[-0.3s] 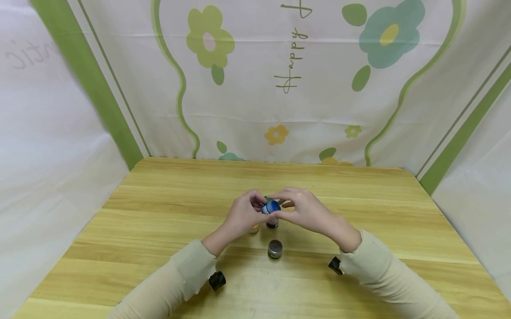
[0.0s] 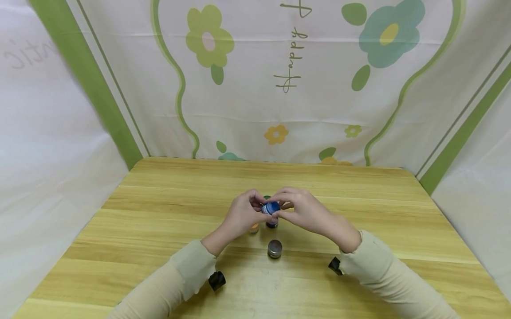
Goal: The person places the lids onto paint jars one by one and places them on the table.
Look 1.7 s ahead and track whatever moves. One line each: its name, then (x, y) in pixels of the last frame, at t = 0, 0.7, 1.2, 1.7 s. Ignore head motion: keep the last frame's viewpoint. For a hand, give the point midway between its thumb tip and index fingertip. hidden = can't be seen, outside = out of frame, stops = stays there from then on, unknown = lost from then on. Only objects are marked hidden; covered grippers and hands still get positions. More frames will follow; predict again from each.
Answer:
light blue paint jar: (270, 209) (267, 208) (267, 203) (256, 198)
light blue jar lid: (274, 207) (271, 207) (269, 201) (258, 195)
left hand: (271, 213) (269, 212) (269, 205) (259, 199)
right hand: (270, 210) (269, 208) (270, 203) (283, 200)

